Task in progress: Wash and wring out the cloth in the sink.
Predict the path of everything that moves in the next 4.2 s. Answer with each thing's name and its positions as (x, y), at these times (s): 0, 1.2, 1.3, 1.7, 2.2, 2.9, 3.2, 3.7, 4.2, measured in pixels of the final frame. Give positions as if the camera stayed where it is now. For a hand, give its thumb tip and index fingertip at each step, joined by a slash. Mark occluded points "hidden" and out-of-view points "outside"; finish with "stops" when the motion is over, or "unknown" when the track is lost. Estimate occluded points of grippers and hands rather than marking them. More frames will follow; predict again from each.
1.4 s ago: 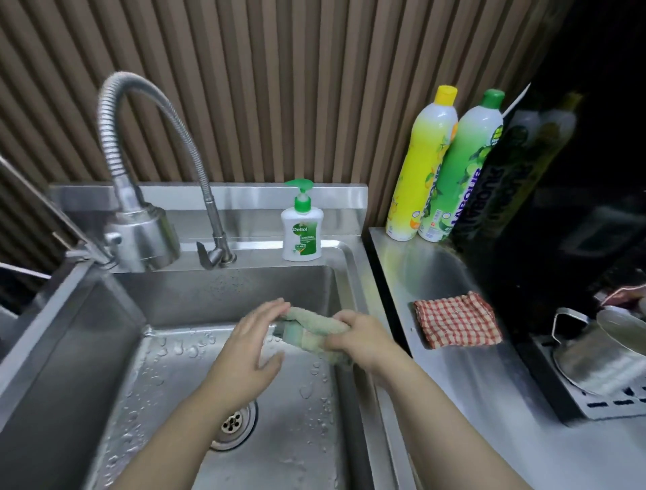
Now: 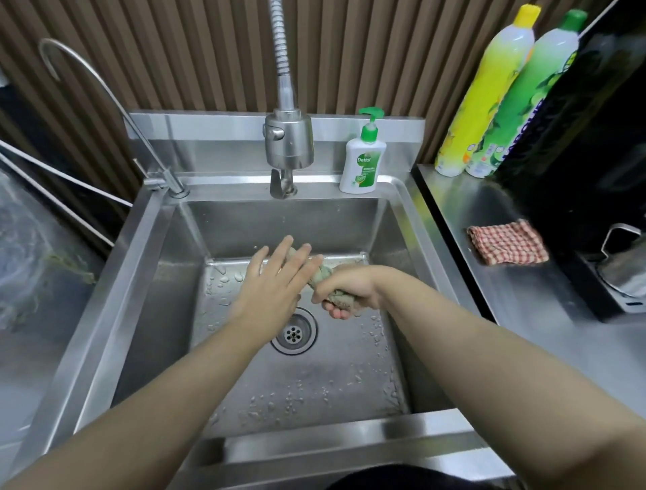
pale green cloth: (328, 287) (303, 268) (316, 275) (297, 280) (299, 288) (312, 281) (310, 278) stops
left hand: (292, 298)/(308, 257) (283, 285)/(285, 256) (282, 284)/(290, 258) (274, 275)/(282, 263) (288, 303)/(287, 298) (299, 275)/(292, 280) (292, 272)/(289, 251) (301, 254)/(294, 257) (301, 238)/(295, 242)
right hand: (312, 302)/(320, 301) (314, 285)/(313, 278) (309, 297)/(314, 292) (296, 309)/(302, 299) (316, 290)/(308, 281) (312, 297)/(327, 279) (315, 271)/(303, 289) (318, 276)/(325, 269) (324, 256)/(337, 242)

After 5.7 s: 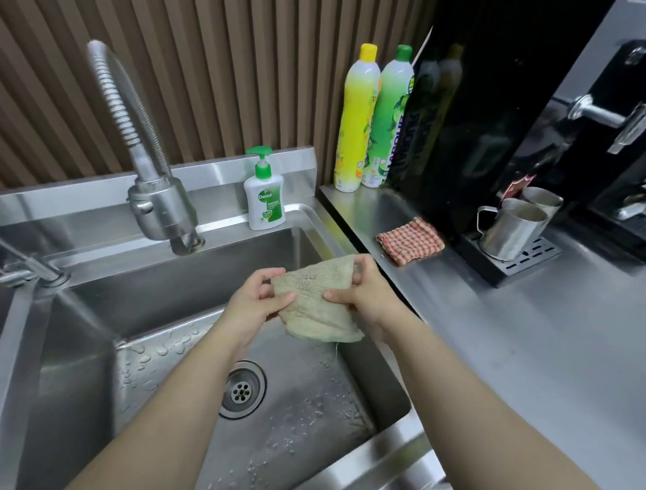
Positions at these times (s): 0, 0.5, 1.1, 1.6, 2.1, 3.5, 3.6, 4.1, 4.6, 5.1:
pale green cloth: (318, 300) (357, 240) (352, 253) (348, 246) (320, 220) (386, 319) (387, 320) (386, 326) (417, 366) (450, 414)
left hand: (297, 295)/(287, 269) (337, 234)/(334, 234) (346, 221)/(333, 211) (303, 235)/(305, 226) (300, 239)/(291, 222) (348, 263)/(351, 255) (361, 269)/(363, 257) (348, 289)/(347, 292) (365, 295)/(373, 281) (384, 312)/(390, 293)
right hand: (323, 295)/(339, 261) (366, 225)/(371, 229) (366, 243)/(380, 236) (342, 263)/(335, 241) (317, 224)/(313, 206) (381, 328)/(373, 320) (387, 330)/(381, 314) (407, 326)/(398, 316) (413, 386)/(409, 353) (451, 443)/(436, 397)

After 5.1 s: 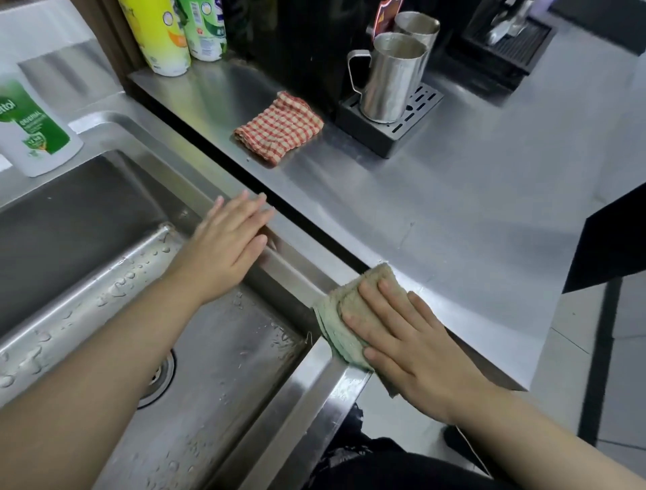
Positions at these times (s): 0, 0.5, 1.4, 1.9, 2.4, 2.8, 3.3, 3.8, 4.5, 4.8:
pale green cloth: (361, 317) (368, 328) (333, 361) (242, 488) outside outside outside outside outside outside
left hand: (264, 232)/(269, 203) (317, 266)/(315, 237) outside outside outside outside outside outside outside outside
right hand: (368, 345)/(345, 305) (375, 344)/(352, 319) (343, 389)/(313, 356) outside/(236, 465) outside outside outside outside outside outside

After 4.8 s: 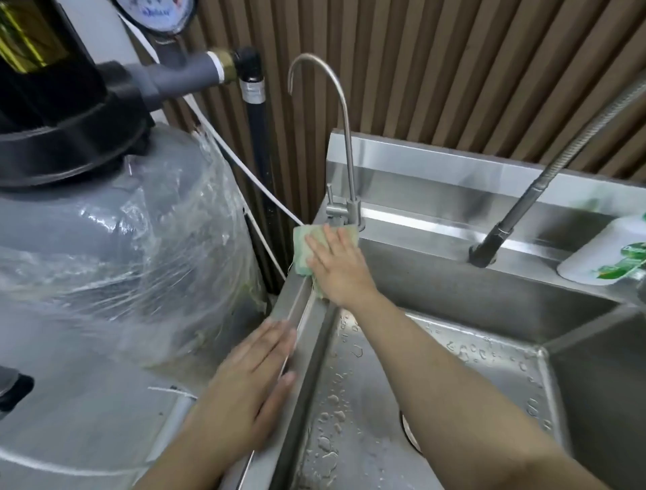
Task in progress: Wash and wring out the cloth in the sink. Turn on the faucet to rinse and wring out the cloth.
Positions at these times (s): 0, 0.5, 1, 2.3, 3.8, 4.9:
pale green cloth: (323, 251) (324, 244) (384, 231) (524, 412) (536, 463) (520, 450)
flexible steel faucet with spray head: outside outside outside outside (571, 389) (560, 385)
left hand: (294, 369)/(297, 333) (308, 336)/(309, 320) (349, 277)/(345, 249) (533, 384)/(515, 364) (612, 439)/(597, 364) (485, 237)/(479, 247)
right hand: (308, 254)/(307, 234) (311, 249)/(308, 229) (364, 240)/(374, 216) (524, 451)/(562, 352) (546, 443)/(551, 424) (535, 438)/(534, 421)

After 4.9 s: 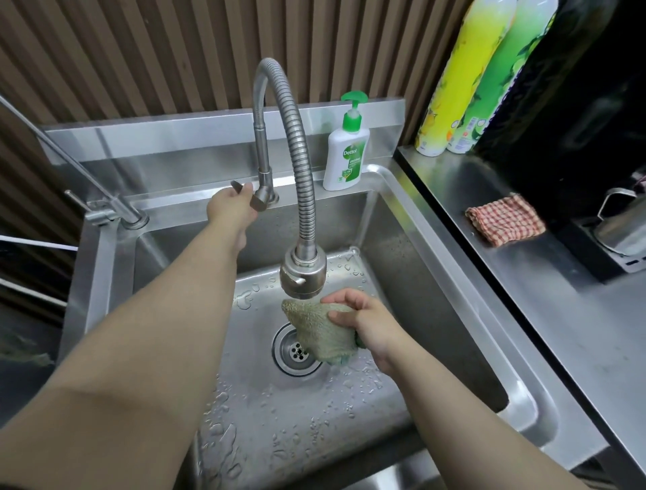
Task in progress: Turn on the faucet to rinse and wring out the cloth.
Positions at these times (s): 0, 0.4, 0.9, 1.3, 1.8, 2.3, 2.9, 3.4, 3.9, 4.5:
pale green cloth: (322, 329) (314, 329) (331, 309) (287, 332) (304, 324) (283, 328) (327, 325) (334, 318) (338, 320) (305, 333)
left hand: (250, 184)/(253, 193) (259, 278)/(276, 279) (288, 305)/(296, 306) (283, 315)/(286, 316) (266, 298)/(278, 295) (250, 314)/(258, 316) (283, 278)/(284, 278) (269, 206)/(258, 190) (273, 224)/(278, 204) (289, 329)/(285, 320)
right hand: (329, 315)/(322, 305) (324, 313)/(315, 301) (342, 282)/(342, 267) (308, 296)/(292, 308) (320, 308)/(308, 294) (312, 299)/(309, 301) (335, 316)/(340, 316) (338, 310)/(347, 311) (343, 309)/(348, 311) (321, 291)/(328, 302)

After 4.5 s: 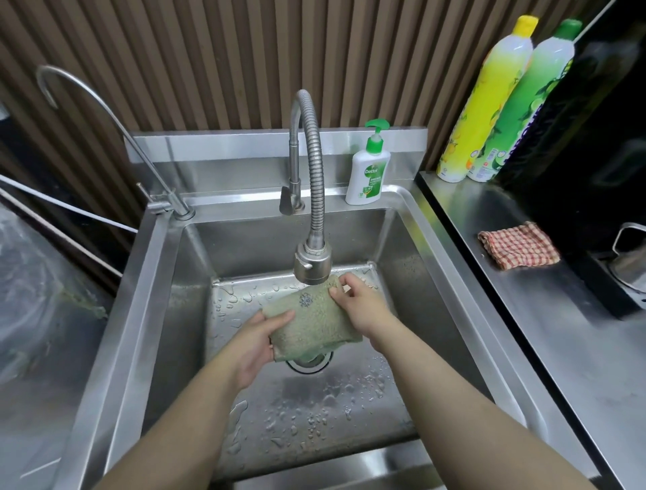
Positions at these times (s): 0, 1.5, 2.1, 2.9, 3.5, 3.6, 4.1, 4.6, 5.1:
left hand: (296, 314)/(296, 310) (292, 304)/(293, 295) (280, 327)/(299, 294) (304, 338)/(300, 326) (276, 312)/(290, 296) (283, 309)/(291, 296) (306, 334)/(304, 329) (292, 305)/(301, 297) (285, 309)/(291, 299)
right hand: (329, 288)/(335, 298) (312, 348)/(302, 330) (312, 346)/(316, 345) (318, 329)/(318, 313) (302, 351)/(311, 348) (297, 346)/(309, 338) (320, 319)/(317, 304) (316, 349)/(324, 348) (301, 333)/(308, 329)

